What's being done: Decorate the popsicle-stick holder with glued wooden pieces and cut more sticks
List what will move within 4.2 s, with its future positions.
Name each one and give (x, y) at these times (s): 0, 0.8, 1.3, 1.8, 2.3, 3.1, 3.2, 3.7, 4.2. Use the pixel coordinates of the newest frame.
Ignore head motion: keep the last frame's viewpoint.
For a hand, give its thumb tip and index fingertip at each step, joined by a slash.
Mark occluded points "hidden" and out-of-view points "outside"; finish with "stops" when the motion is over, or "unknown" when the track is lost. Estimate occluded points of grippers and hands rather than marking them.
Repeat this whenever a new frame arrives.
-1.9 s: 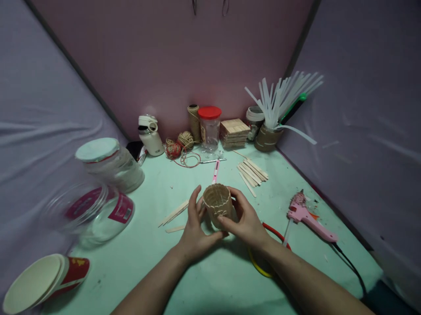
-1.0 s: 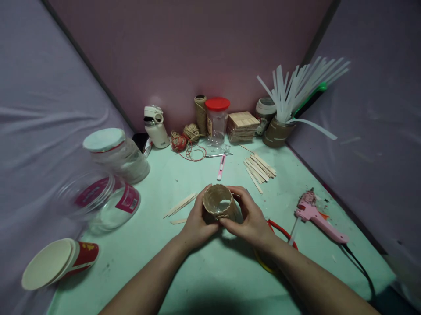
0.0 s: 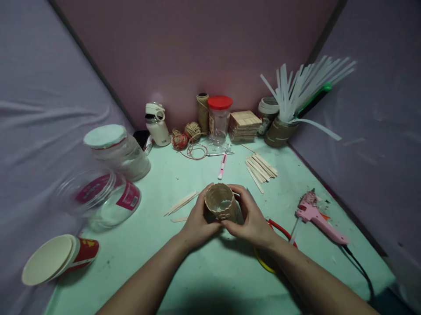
popsicle-stick holder: (220, 204) (221, 204) (221, 203) (216, 201) stops
left hand: (225, 221)/(213, 186) (225, 220)/(214, 187) (224, 220)/(211, 184) (216, 206)/(207, 184) (206, 203)/(198, 176) (203, 211)/(196, 174) stops

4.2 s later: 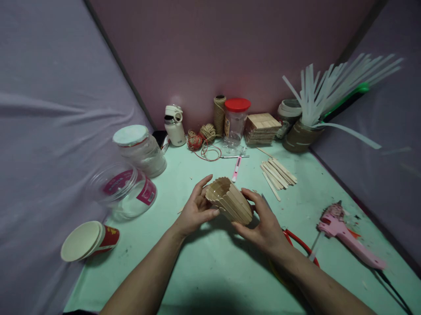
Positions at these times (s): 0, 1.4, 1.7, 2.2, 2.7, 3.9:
popsicle-stick holder: (230, 201) (228, 203) (227, 204) (227, 205) (229, 204) (320, 168)
left hand: (219, 213)/(212, 176) (219, 207)/(211, 176) (219, 207)/(210, 176) (220, 208)/(212, 178) (218, 205)/(209, 175) (197, 198)/(201, 196)
right hand: (237, 219)/(240, 191) (234, 221)/(238, 193) (234, 222)/(238, 194) (233, 223)/(236, 194) (232, 221)/(236, 194) (307, 188)/(310, 167)

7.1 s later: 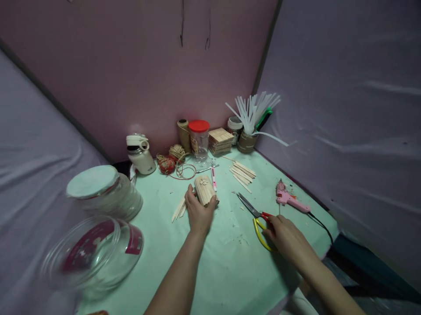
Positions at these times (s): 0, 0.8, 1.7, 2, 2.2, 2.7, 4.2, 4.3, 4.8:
red and yellow scissors: (259, 217) (270, 215) (275, 205) (292, 206) (312, 215) (318, 219) (262, 239) (263, 240) (261, 223)
left hand: (212, 196)/(190, 184) (217, 206)/(196, 193) (214, 209)/(207, 197) (233, 205)/(227, 191) (252, 192)/(256, 193) (255, 181)/(257, 183) (242, 214)/(240, 216) stops
right hand: (267, 228)/(267, 224) (275, 225)/(274, 224) (270, 220)/(268, 213) (285, 220)/(279, 212) (297, 222)/(293, 217) (302, 223)/(299, 221) (259, 252)/(267, 242) (259, 252)/(266, 243) (253, 232)/(258, 228)

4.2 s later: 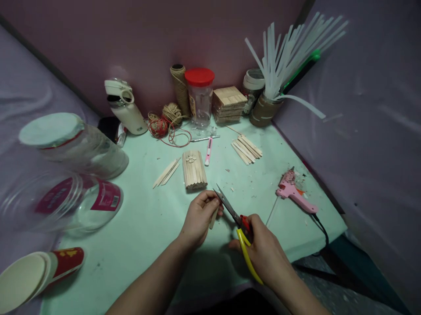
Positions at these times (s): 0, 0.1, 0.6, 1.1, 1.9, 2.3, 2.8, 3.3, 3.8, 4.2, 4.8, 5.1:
red and yellow scissors: (241, 227) (242, 229) (242, 212) (250, 215) (239, 224) (240, 226) (241, 229) (245, 234) stops
single popsicle stick: (214, 217) (215, 219) (216, 217) (210, 212) (213, 219) (213, 221) (215, 224) (220, 231) (220, 232) (223, 231) (222, 235) (222, 235)
left hand: (223, 198)/(221, 199) (223, 198)/(221, 199) (222, 196)/(220, 197) (216, 191)/(215, 193) (222, 198)/(222, 200) (224, 200)/(222, 202) (226, 201)/(222, 206) (228, 204)/(228, 215) (232, 205)/(230, 217) (234, 208)/(233, 218) (232, 213)/(232, 218) (231, 213)/(233, 218)
right hand: (234, 238)/(246, 231) (234, 238)/(245, 231) (231, 220)/(240, 216) (237, 222)/(249, 214) (230, 234)/(242, 224) (229, 236)/(244, 227) (231, 236)/(247, 236) (236, 243)/(249, 243) (236, 247)/(248, 244) (237, 245)/(250, 246) (236, 238)/(248, 245) (236, 238)/(248, 245)

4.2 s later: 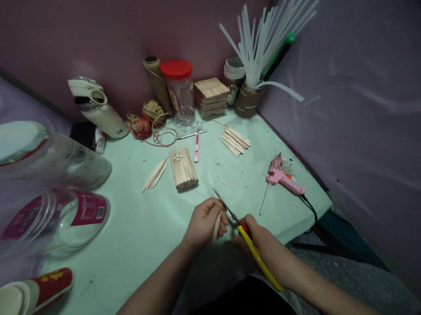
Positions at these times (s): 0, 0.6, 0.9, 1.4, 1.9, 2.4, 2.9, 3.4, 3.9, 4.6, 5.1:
red and yellow scissors: (241, 228) (241, 227) (241, 228) (241, 228) (239, 226) (240, 227) (239, 227) (239, 226) (239, 225) (256, 202) (221, 193)
left hand: (225, 201)/(225, 212) (224, 207)/(225, 212) (224, 207)/(226, 212) (224, 210)/(226, 214) (222, 210)/(225, 212) (224, 210)/(225, 214) (224, 210)/(226, 215) (224, 209)/(226, 214) (223, 203)/(224, 210) (219, 183)/(221, 188) (212, 185)/(218, 191)
right hand: (232, 238)/(245, 236) (231, 231)/(243, 236) (231, 231)/(243, 236) (229, 231)/(244, 237) (226, 228)/(238, 238) (227, 230)/(242, 238) (226, 231)/(241, 236) (226, 231)/(240, 236) (227, 225)/(242, 234) (259, 214)/(262, 208) (248, 199)/(243, 183)

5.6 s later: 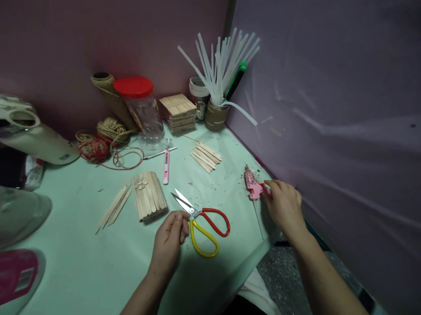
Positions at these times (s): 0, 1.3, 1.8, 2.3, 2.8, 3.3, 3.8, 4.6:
red paper cup stack: outside outside outside outside (87, 307) (98, 251) (119, 220) (46, 181)
patterned paper cup: hidden hidden hidden hidden outside (115, 217) (62, 218) (87, 219)
right hand: (265, 190)/(263, 182) (170, 250)/(168, 251) outside unknown

